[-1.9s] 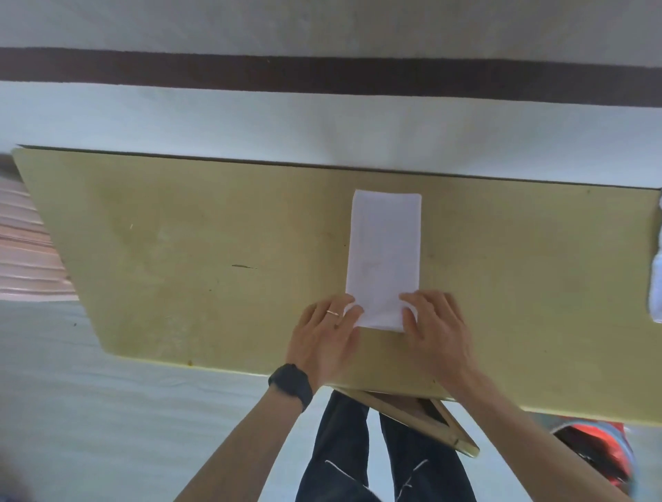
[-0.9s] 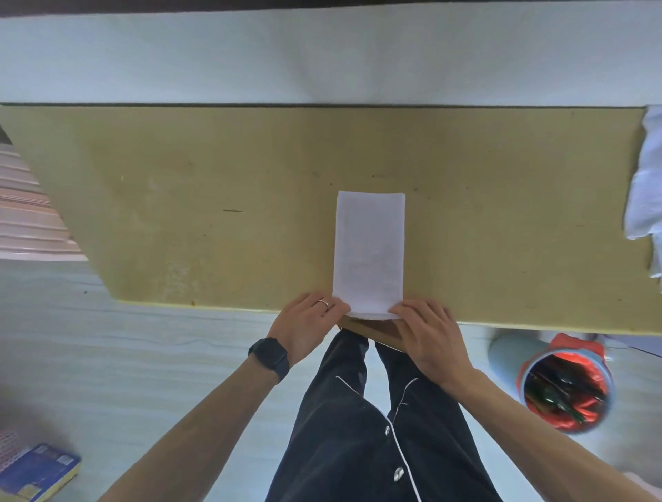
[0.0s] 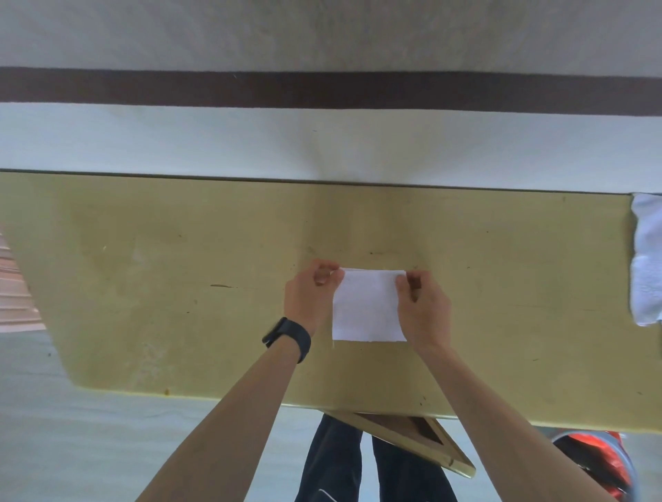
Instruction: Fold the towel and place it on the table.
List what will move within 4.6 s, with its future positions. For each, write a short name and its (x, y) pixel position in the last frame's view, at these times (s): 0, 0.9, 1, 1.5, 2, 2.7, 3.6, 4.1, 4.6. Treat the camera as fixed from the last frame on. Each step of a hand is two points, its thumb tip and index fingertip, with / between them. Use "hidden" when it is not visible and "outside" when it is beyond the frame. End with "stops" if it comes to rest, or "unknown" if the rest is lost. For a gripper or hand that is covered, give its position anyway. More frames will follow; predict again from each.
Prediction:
white towel: (368, 305) (374, 301) (376, 301) (372, 303) (371, 311) (395, 352) hidden hidden hidden
left hand: (338, 269)/(337, 265) (362, 320)/(362, 292) (365, 314)/(363, 281) (351, 301)/(336, 269) (349, 285)/(341, 276) (319, 341)/(312, 331) unknown
right hand: (406, 276)/(403, 276) (402, 320)/(410, 305) (393, 328)/(397, 300) (395, 312)/(424, 290) (391, 289)/(398, 284) (489, 357)/(493, 347) unknown

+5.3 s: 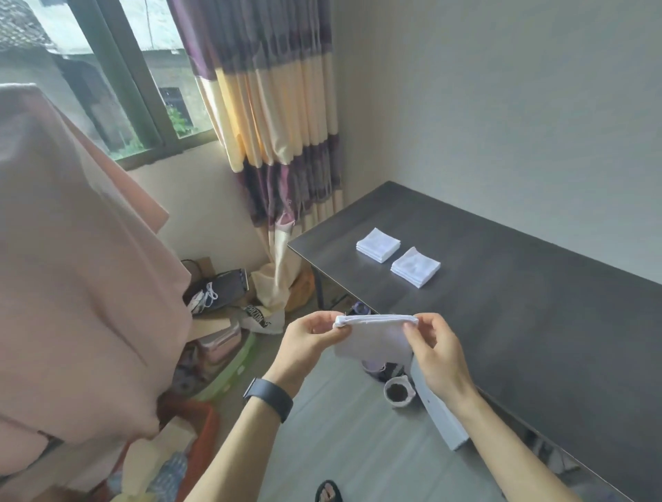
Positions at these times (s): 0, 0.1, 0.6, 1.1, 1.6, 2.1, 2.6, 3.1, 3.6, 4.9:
white towel: (374, 337) (366, 308) (376, 244) (377, 241) (374, 233) (378, 238) (378, 234) (376, 240) (379, 235) hidden
left hand: (349, 330)/(347, 325) (345, 300)/(344, 298) (365, 230)/(361, 237) (375, 219)/(372, 224) (373, 217)/(370, 224) (376, 223)/(372, 230) (375, 220)/(372, 223) (374, 236)/(380, 228) (376, 232)/(381, 222) unknown
right hand: (406, 324)/(408, 323) (394, 299)/(396, 299) (397, 240)/(398, 246) (398, 238)/(387, 248) (395, 229)/(390, 237) (398, 237)/(394, 243) (392, 236)/(398, 241) (385, 243)/(396, 240) (386, 237)/(398, 230) unknown

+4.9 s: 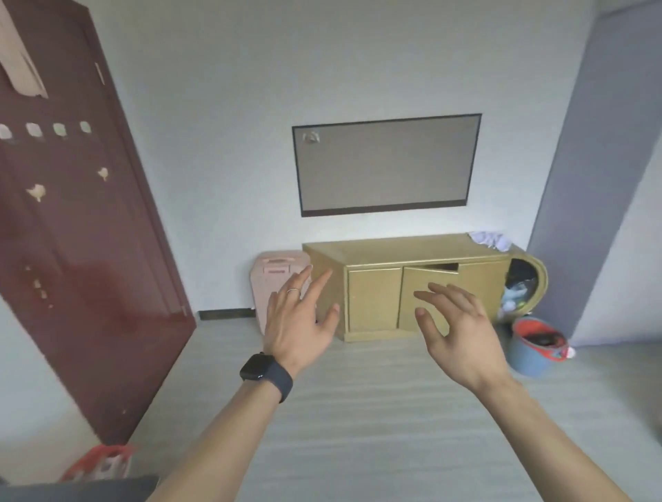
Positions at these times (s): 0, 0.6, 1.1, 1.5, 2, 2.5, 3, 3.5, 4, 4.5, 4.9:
white towel with small red label: (483, 238) (483, 238) (483, 238) (483, 238) (483, 238) (483, 238) (459, 234) (447, 232) (430, 227) (421, 221) (426, 248)
left hand: (335, 305)/(328, 272) (414, 203)/(413, 184) (442, 194)/(440, 182) (442, 211)/(441, 204) (445, 229)/(443, 226) (445, 245)/(440, 241) (447, 238)/(448, 231) (439, 223)/(440, 225) (415, 208)/(415, 211) (411, 215)/(411, 215) (418, 252)/(419, 250)
right hand: (422, 313)/(416, 298) (473, 203)/(473, 198) (490, 191)/(488, 191) (476, 213)/(477, 210) (471, 229)/(472, 231) (472, 239)/(477, 240) (457, 235)/(456, 237) (455, 217)/(453, 218) (447, 210)/(445, 212) (441, 215)/(439, 216) (450, 245)/(448, 248)

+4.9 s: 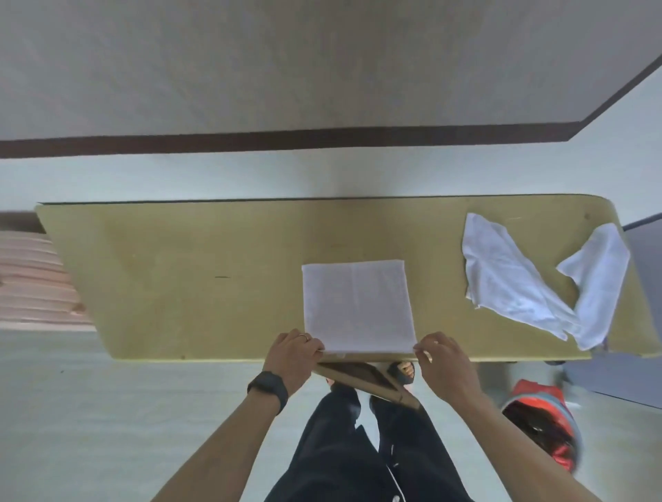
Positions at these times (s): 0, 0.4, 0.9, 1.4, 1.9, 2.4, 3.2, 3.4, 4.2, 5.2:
white towel with small red label: (357, 306) (356, 306) (355, 299) (355, 298) (356, 297) (355, 275) (356, 314) (356, 308) (359, 291) (361, 291)
left hand: (315, 366)/(317, 361) (312, 317)/(312, 317) (309, 272)/(310, 270) (305, 268)/(307, 269) (302, 269)/(299, 265) (314, 304)/(312, 301) (320, 360)/(332, 357) (331, 350)/(334, 346) (343, 259)/(346, 259) (342, 272)/(336, 273)
right hand: (422, 348)/(415, 348) (408, 314)/(405, 312) (407, 271)/(402, 270) (405, 269)/(402, 270) (404, 270)/(408, 260) (361, 270)/(366, 253) (372, 365)/(365, 359) (370, 354)/(370, 353) (388, 266)/(385, 273) (374, 278)/(384, 274)

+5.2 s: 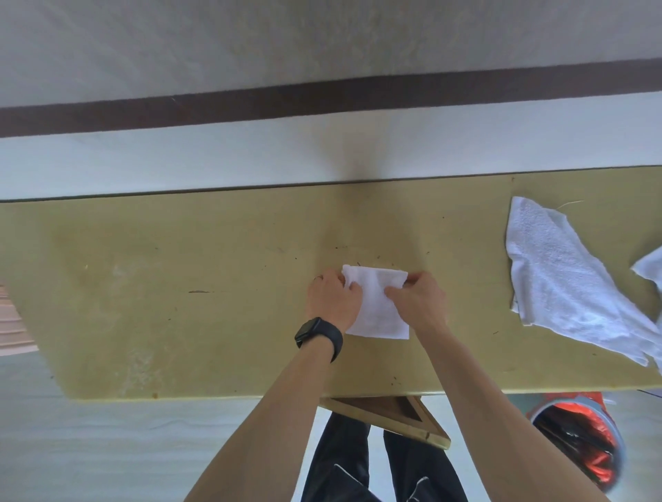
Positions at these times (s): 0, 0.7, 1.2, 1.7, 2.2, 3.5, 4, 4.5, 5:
white towel with small red label: (374, 302) hidden hidden hidden hidden hidden hidden hidden outside

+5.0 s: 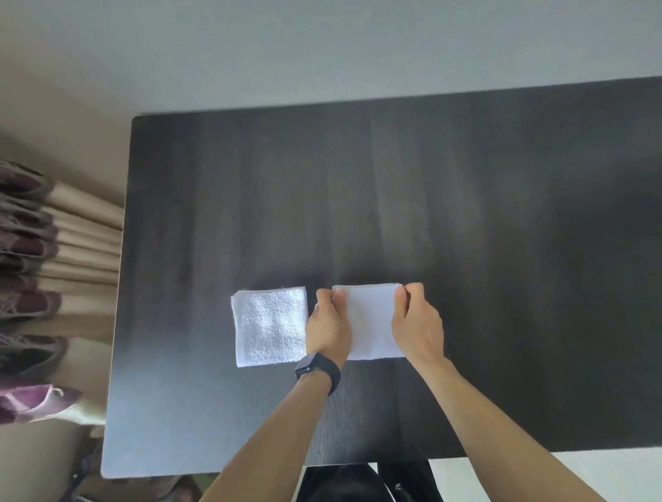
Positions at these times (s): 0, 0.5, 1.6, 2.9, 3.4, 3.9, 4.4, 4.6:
white towel with small red label: (369, 321) (375, 319) (381, 342) hidden hidden hidden hidden hidden
left hand: (336, 290)/(336, 304) (358, 316)/(348, 288) (464, 381)/(479, 334) unknown
right hand: (405, 289)/(403, 299) (402, 317)/(406, 304) (639, 472)/(642, 438) unknown

